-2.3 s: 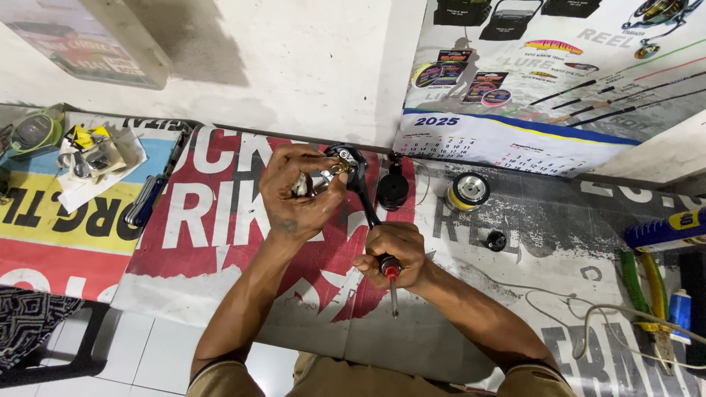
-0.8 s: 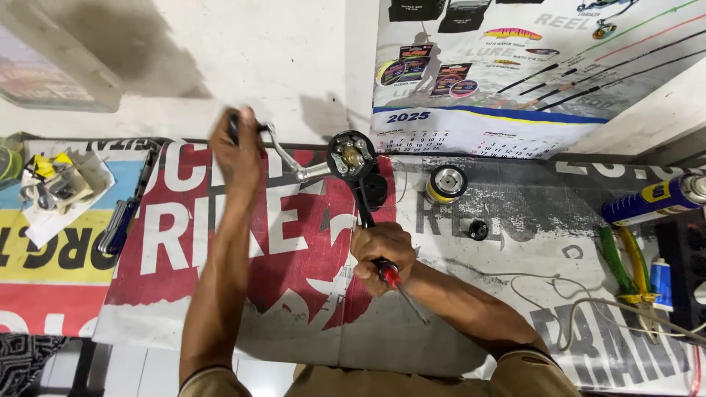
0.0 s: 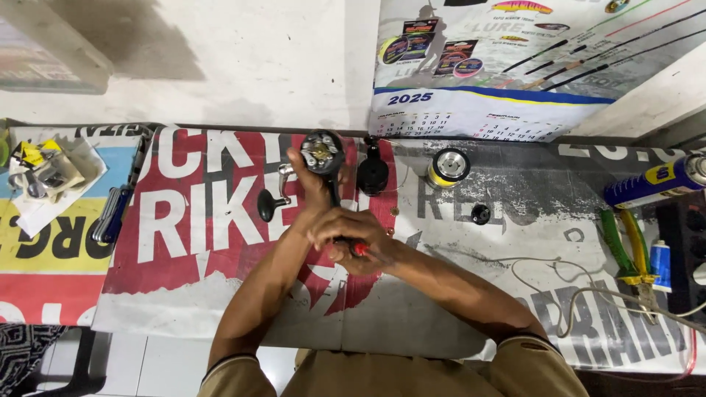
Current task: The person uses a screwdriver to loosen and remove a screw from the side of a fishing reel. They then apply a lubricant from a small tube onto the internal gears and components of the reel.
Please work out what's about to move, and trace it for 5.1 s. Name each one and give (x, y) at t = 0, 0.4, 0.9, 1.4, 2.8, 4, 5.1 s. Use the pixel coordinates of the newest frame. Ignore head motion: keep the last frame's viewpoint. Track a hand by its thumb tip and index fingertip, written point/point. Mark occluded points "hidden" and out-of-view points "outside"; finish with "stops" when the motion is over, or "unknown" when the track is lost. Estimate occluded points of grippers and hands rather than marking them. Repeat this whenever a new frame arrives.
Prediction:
black fishing reel with crank handle: (322, 159) (296, 158) (270, 151) (329, 148) (332, 143) (364, 178) (390, 195)
screwdriver with clear and red handle: (360, 249) (382, 159) (327, 192) (324, 236) (411, 222) stops
left hand: (294, 160)/(328, 141) (253, 139)/(306, 136) (227, 135)/(283, 127) (298, 126)/(335, 161) (305, 117)/(353, 148) (335, 166)/(385, 169) (370, 170)/(406, 189)
right hand: (327, 250)/(315, 246) (382, 161)/(375, 161) (342, 210)/(342, 200) (332, 244)/(332, 227) (363, 227)/(372, 216) (508, 215)/(516, 197) (571, 179)/(586, 168)

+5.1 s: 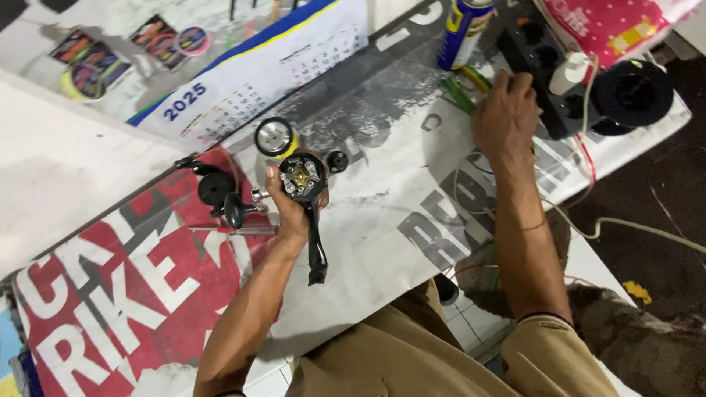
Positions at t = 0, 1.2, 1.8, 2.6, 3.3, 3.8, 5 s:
black fishing reel with crank handle: (303, 182) (269, 185) (233, 184) (229, 167) stops
small blue lubricant tube with white cap: hidden (536, 127) (309, 181) (308, 180) (305, 182) (304, 182) (312, 183)
left hand: (269, 165)/(321, 169) (236, 176)/(268, 157) (188, 170)/(223, 158) (186, 153)/(240, 146) stops
right hand: (491, 97)/(501, 81) (544, 114)/(545, 88) (277, 202)/(287, 165) (277, 192)/(284, 170) (274, 190)/(281, 171) (274, 191)/(281, 172) (275, 190)/(300, 183)

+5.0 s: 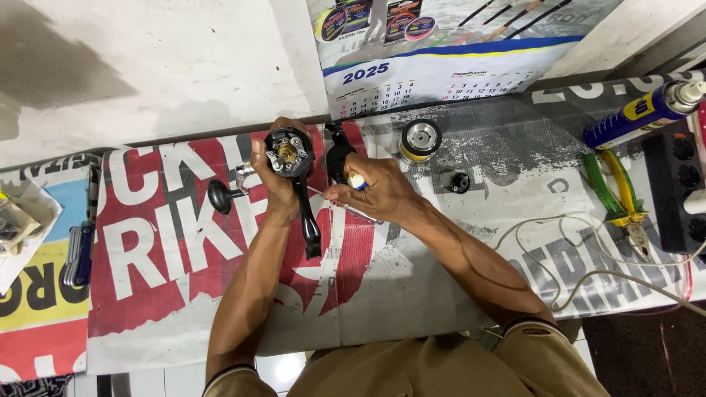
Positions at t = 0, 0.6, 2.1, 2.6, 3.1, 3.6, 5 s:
small blue lubricant tube with white cap: (359, 183) (357, 184) (346, 184) (345, 185) (343, 186) (344, 187) (358, 190)
right hand: (329, 186)/(354, 183) (332, 180)/(356, 186) (326, 192)/(334, 168) (326, 192)/(329, 168) (324, 194)/(327, 168) (328, 192)/(330, 172) (328, 178)/(359, 193)

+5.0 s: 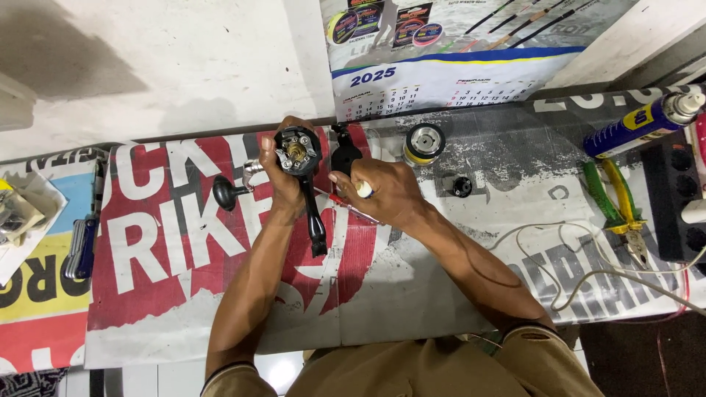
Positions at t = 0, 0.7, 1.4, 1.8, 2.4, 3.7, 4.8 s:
black fishing reel with crank handle: (298, 156) (321, 181) (329, 185) (341, 188) (282, 156) (315, 167) (316, 172)
small blue lubricant tube with white cap: (364, 190) (379, 172) (380, 166) (379, 160) (383, 163) (386, 186) (376, 200)
left hand: (263, 134)/(308, 136) (299, 160)/(353, 158) (312, 167)/(362, 164) (336, 180)/(362, 164) (244, 144)/(289, 133) (289, 148)/(335, 147) (322, 176)/(323, 151)
right hand: (335, 177)/(365, 192) (358, 174)/(368, 187) (362, 163)/(368, 171) (357, 162)/(362, 169) (349, 166)/(347, 119) (356, 182)/(343, 155) (353, 193)/(334, 185)

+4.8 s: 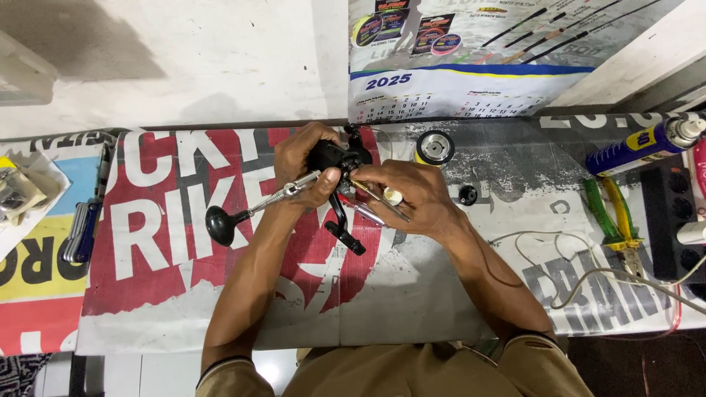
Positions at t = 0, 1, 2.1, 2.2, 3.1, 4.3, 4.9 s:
black fishing reel with crank handle: (334, 167) (335, 166) (336, 165) (335, 165) (325, 156) (318, 138) (316, 137)
small blue lubricant tube with white cap: (393, 197) (393, 195) (399, 189) (399, 190) (399, 190) (386, 184) (384, 185)
left hand: (342, 170)/(341, 147) (343, 167)/(341, 147) (341, 162)/(342, 146) (340, 163)/(341, 145) (319, 147)/(329, 129) (291, 117)/(320, 126) (289, 116)/(314, 129)
right hand: (370, 189)/(353, 180) (370, 193)/(359, 175) (372, 184)/(356, 170) (372, 184)/(355, 171) (362, 192)/(348, 150) (359, 183)/(370, 166) (356, 179)/(370, 176)

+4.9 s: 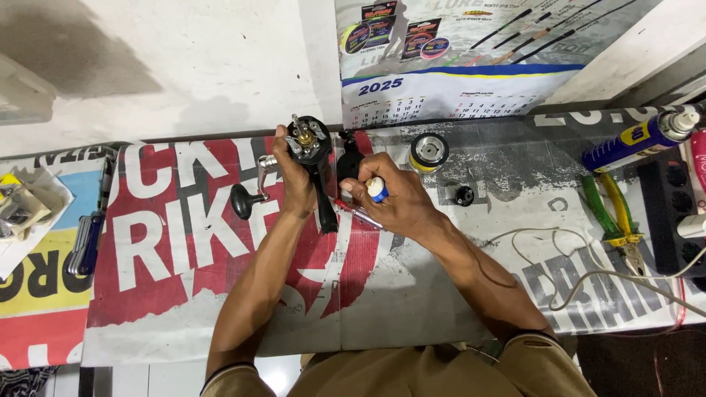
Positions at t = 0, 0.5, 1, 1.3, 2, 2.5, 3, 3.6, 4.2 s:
black fishing reel with crank handle: (308, 144) (307, 144) (303, 142) (304, 140) (317, 151) (318, 154) (329, 152) (334, 149) (336, 147)
small blue lubricant tube with white cap: (377, 190) (377, 187) (381, 182) (376, 188) (387, 191) (385, 192) (379, 199) (387, 194) (392, 195)
left hand: (281, 125)/(306, 137) (282, 123)/(303, 137) (271, 117)/(297, 133) (268, 121)/(298, 133) (297, 147)/(324, 128) (296, 149)/(317, 131) (297, 147)/(320, 138) (307, 144)/(314, 130) (305, 137)/(313, 128)
right hand: (349, 185)/(362, 181) (352, 177)/(361, 179) (347, 182)/(362, 173) (342, 199)/(343, 154) (363, 205)/(340, 148) (362, 213)/(337, 153) (355, 215)/(342, 151) (357, 198)/(344, 135) (365, 200)/(347, 143)

